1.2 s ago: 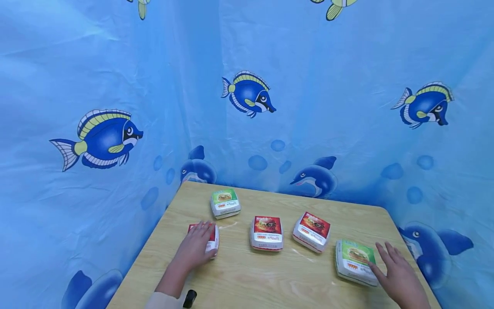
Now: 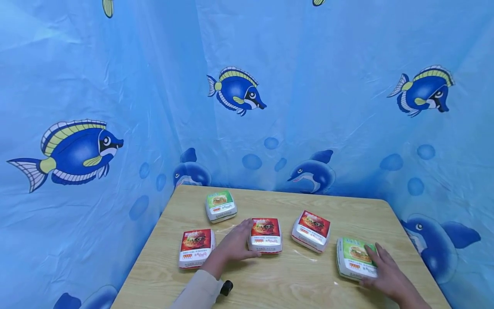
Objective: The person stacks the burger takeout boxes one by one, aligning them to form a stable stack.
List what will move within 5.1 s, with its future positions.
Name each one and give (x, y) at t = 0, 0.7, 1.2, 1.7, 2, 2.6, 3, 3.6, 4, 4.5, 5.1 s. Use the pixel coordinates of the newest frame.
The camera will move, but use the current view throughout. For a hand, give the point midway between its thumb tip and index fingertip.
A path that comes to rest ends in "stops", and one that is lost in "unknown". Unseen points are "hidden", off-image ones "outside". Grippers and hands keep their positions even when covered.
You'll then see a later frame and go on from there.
green and white burger box: (358, 258) (352, 262) (347, 264) (346, 261) (345, 253) (330, 245) (315, 241) (294, 236) (283, 230) (273, 227) (271, 230)
right hand: (367, 264) (359, 267) (354, 269) (356, 265) (357, 257) (341, 249) (325, 245) (303, 239) (292, 233) (282, 231) (279, 234)

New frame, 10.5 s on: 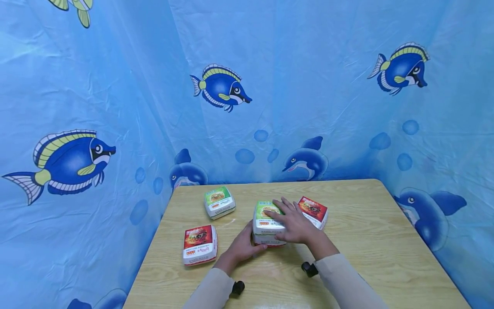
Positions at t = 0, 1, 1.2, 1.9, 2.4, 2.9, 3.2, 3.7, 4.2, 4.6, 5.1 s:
right hand: (273, 224) (278, 219) (288, 212) (318, 214) (322, 217) (318, 218) (318, 219) (319, 219) (319, 220) (323, 219) (328, 215)

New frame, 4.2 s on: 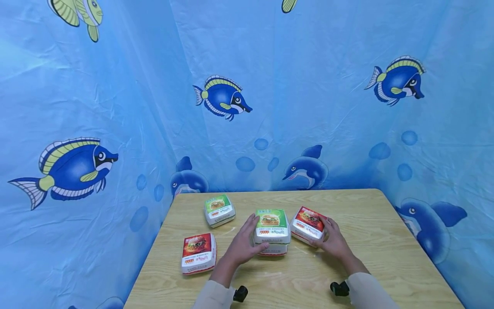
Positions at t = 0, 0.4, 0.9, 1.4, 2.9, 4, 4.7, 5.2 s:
red and white burger box: (309, 225) (312, 226) (316, 223) (316, 217) (295, 204) (280, 209) (273, 214) (273, 215)
right hand: (319, 228) (323, 228) (328, 223) (329, 217) (307, 206) (293, 211) (287, 215) (286, 217)

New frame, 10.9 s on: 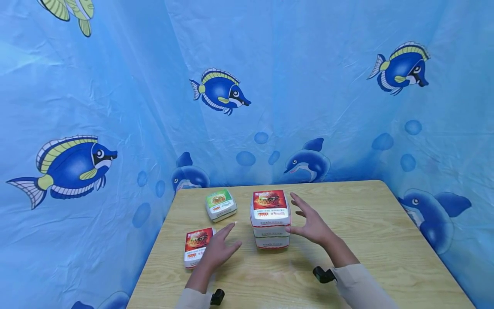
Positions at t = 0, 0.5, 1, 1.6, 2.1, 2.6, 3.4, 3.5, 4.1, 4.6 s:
red and white burger box: (200, 247) (200, 247) (200, 247) (202, 246) (206, 244) (207, 244) (212, 213) (212, 211) (214, 204) (220, 201)
left hand: (242, 233) (218, 230) (199, 234) (197, 251) (204, 247) (207, 248) (207, 215) (207, 213) (208, 206) (213, 202)

